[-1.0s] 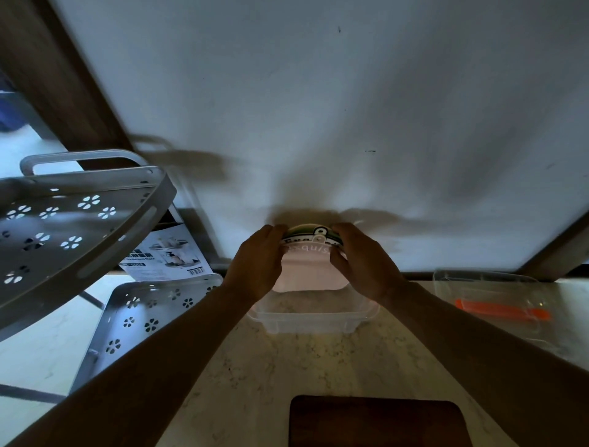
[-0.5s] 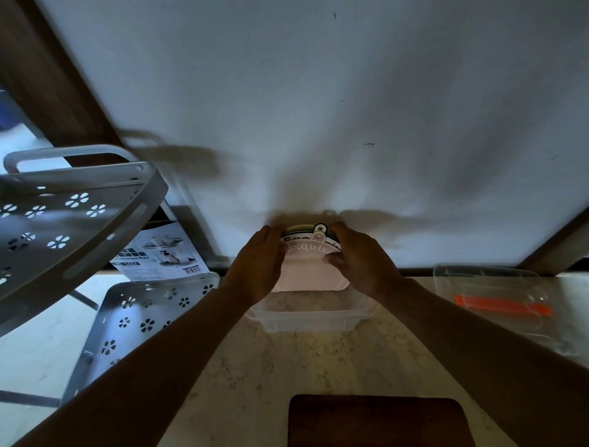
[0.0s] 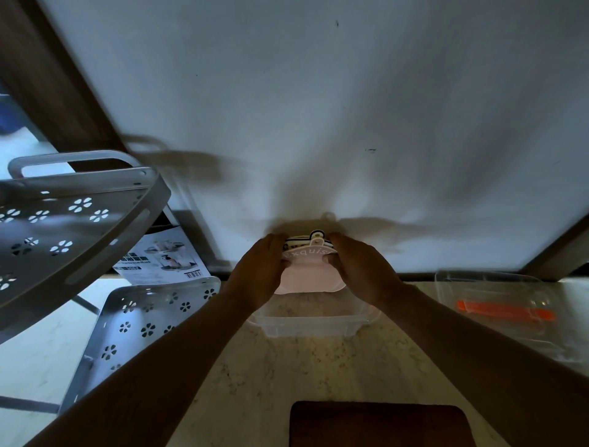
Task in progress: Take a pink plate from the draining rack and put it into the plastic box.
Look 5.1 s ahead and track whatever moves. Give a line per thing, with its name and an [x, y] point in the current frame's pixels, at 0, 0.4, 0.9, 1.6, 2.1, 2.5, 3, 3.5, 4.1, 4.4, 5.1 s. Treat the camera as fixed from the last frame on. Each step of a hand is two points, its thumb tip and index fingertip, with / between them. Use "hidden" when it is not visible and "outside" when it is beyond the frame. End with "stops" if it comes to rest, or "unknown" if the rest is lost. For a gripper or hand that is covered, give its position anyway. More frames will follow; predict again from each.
left hand: [287, 259]/[286, 235] [287, 251]/[286, 235] [285, 260]/[293, 238] [284, 252]/[286, 239] stops

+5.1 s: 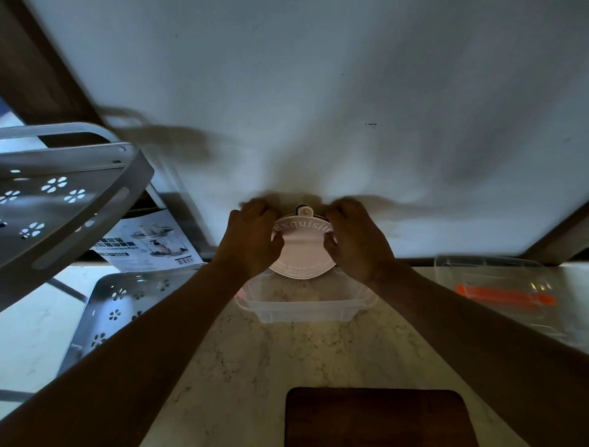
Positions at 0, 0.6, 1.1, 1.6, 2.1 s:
left hand: [275, 236]/[273, 225] [278, 232]/[271, 217] [275, 238]/[266, 214] [270, 230]/[267, 225] [270, 231]/[266, 226]

